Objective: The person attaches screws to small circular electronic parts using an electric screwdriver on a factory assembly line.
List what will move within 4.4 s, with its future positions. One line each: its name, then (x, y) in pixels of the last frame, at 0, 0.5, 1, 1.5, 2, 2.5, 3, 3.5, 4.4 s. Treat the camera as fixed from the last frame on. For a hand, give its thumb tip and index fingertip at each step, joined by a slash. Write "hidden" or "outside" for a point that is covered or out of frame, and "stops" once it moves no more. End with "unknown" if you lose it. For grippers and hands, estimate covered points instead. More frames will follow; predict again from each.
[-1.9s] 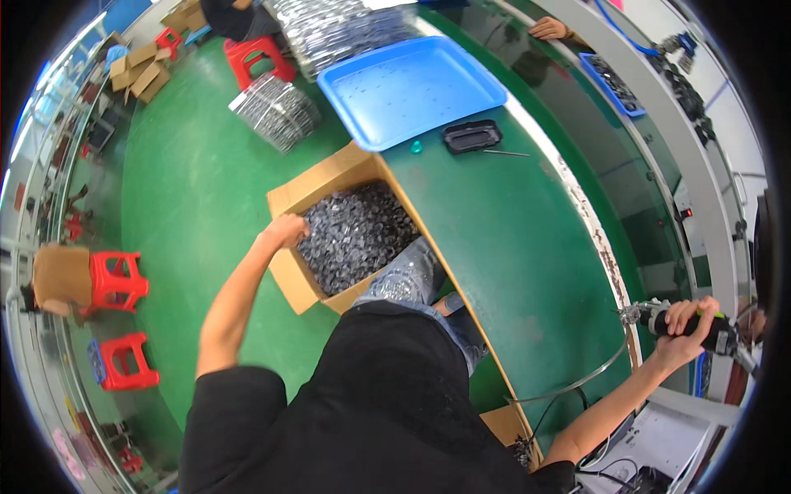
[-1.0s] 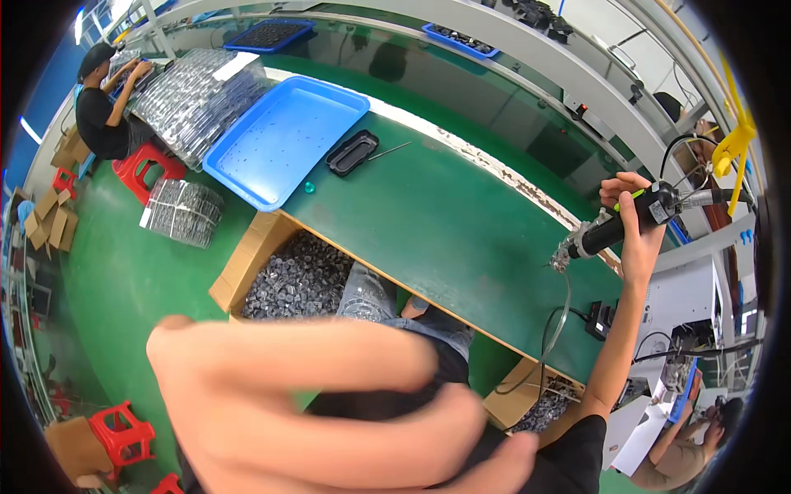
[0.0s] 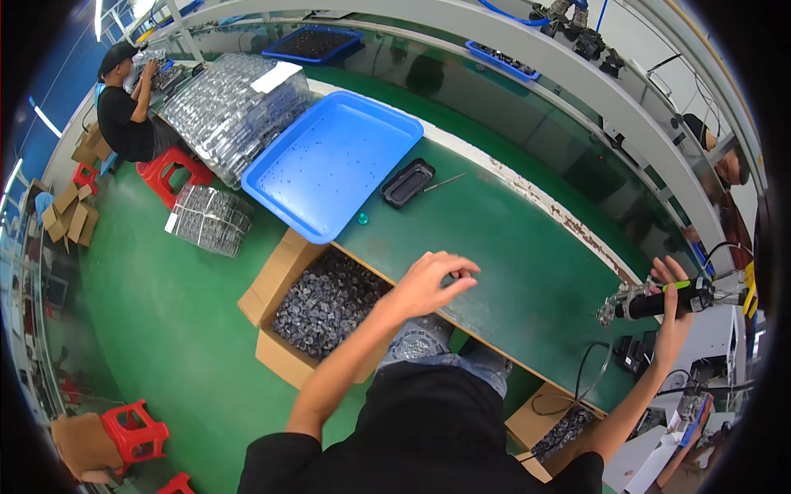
black electric screwdriver: (658, 303) (658, 298) (661, 300) (668, 308) (667, 306) (655, 259) (657, 255) (666, 261) (678, 281)
left hand: (472, 282)/(476, 272) (465, 275)/(469, 267) (457, 273)/(468, 265) (455, 277)/(463, 273) (460, 276)/(468, 272) (450, 278)/(472, 268) (500, 213)/(511, 208) (522, 208)/(528, 206) (539, 106)/(527, 87)
right hand: (669, 285)/(670, 261) (662, 282)/(657, 261) (660, 283)/(658, 275) (666, 288)/(666, 280) (660, 295)/(661, 271) (646, 253)/(636, 232) (648, 255)/(633, 232) (657, 267)/(642, 243) (684, 293)/(677, 278)

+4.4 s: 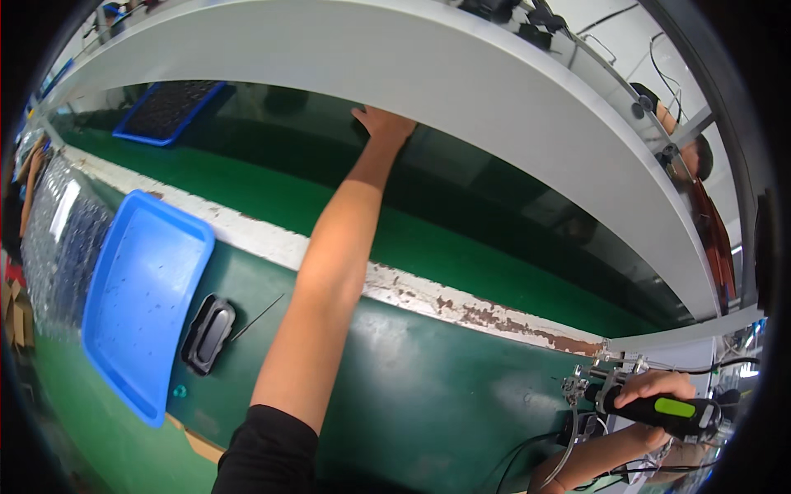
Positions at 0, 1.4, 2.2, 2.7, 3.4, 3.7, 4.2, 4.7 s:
black electric screwdriver: (649, 405) (605, 397) (580, 395) (575, 391) (623, 392) (593, 393) (575, 396) (581, 395)
small round electronic part: hidden (469, 377) (480, 376) (479, 376) (478, 370) (476, 368) (474, 370) (467, 361)
left hand: (420, 104)/(399, 82) (461, 382)/(475, 357) (468, 382)/(481, 362) (468, 382)/(481, 360) (472, 377)/(466, 359) (472, 376)/(464, 358) (471, 377)/(463, 359) (468, 372)/(461, 353)
right hand: (652, 440)/(649, 390) (681, 440)/(677, 368) (670, 401)/(637, 379) (668, 404)/(630, 370) (706, 409)/(687, 376) (691, 396)/(648, 380) (668, 399)/(627, 382) (677, 382)/(632, 374)

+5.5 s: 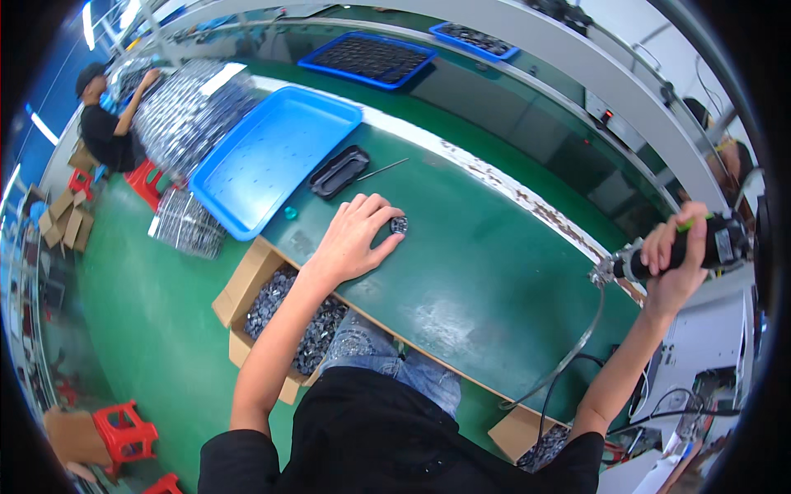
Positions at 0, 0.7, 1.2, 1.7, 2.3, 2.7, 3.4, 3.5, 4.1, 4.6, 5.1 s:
black electric screwdriver: (667, 253) (667, 236) (669, 241) (672, 241) (689, 239) (687, 242) (674, 238) (672, 237) (664, 252) (631, 272) (617, 265)
blue tray of round parts: (367, 59) (367, 59) (398, 67) (397, 63) (495, 125) (466, 150) (336, 120) (338, 127) stops
small round electronic part: (398, 225) (419, 207) stops
small round electronic part: hidden hidden hidden hidden (286, 152) (286, 152) (286, 152) (286, 152) (296, 162) (506, 276) (508, 276)
left hand: (396, 237)/(397, 215) (420, 104)/(407, 97) (382, 81)/(350, 79) (391, 80)/(390, 80) (437, 144)/(441, 132) (392, 178)/(403, 158) (282, 160)/(281, 151) (271, 160)/(261, 150) (295, 172)/(291, 149) (485, 282)/(496, 271) (493, 283)/(502, 273)
right hand: (699, 217)/(679, 216) (694, 202)/(675, 201) (697, 211)/(675, 208) (696, 204)/(679, 211) (692, 195)/(678, 204) (702, 198)/(686, 204) (687, 198)/(672, 204) (687, 197)/(670, 203) (694, 208)/(676, 213) (702, 264)/(684, 273) (682, 274)/(670, 285)

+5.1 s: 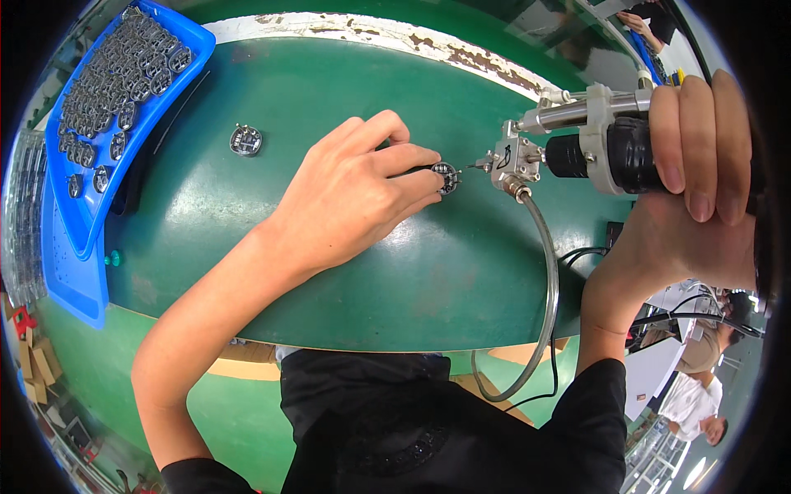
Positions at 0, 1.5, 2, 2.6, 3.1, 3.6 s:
black electric screwdriver: (645, 154) (652, 167) (628, 153) (676, 190) (669, 191) (630, 139)
left hand: (423, 198)/(431, 180) (430, 191)/(446, 142) (426, 195)/(448, 150) (436, 182)/(448, 169) (434, 184)/(439, 174) (434, 201)/(436, 166)

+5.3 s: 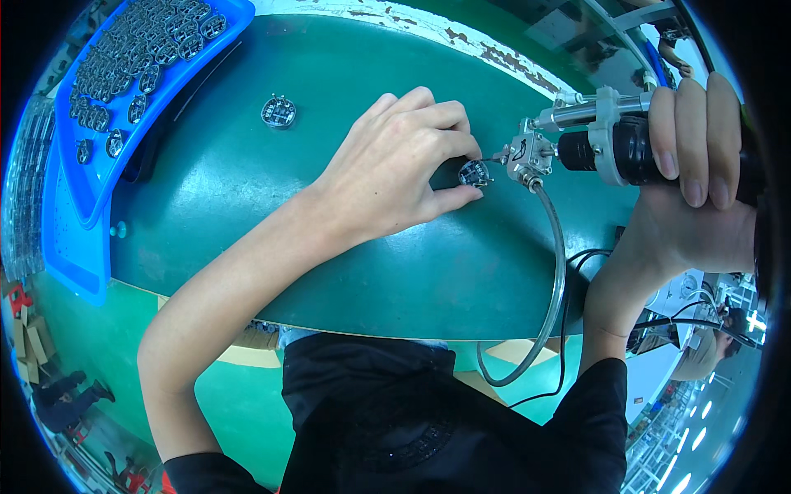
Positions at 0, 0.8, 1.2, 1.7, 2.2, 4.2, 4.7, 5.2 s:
black electric screwdriver: (648, 149) (658, 152) (652, 150) (654, 153) (654, 151) hidden hidden (675, 174)
small round electronic part: (475, 174) (475, 175) (473, 174) (474, 175) hidden (288, 165) stops

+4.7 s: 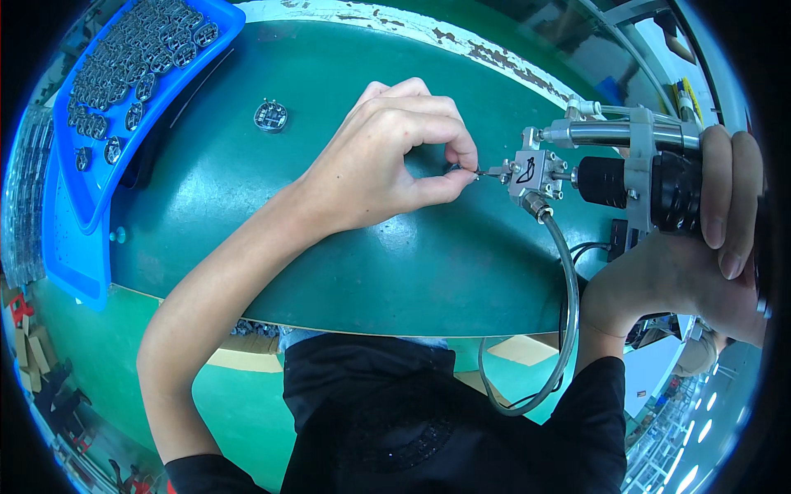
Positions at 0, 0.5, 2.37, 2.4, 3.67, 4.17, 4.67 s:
black electric screwdriver: hidden (666, 160) (706, 173) (705, 171) (637, 159) (622, 155) (628, 159)
small round electronic part: (112, 151) (112, 151) (112, 151) (113, 153) (473, 180) (472, 178) (459, 176)
left hand: (444, 173)/(451, 165) (453, 182)/(453, 153) (122, 155)/(121, 121) (124, 157)/(124, 123) (455, 191)/(470, 165) (458, 190)/(470, 163) (465, 195)/(449, 161)

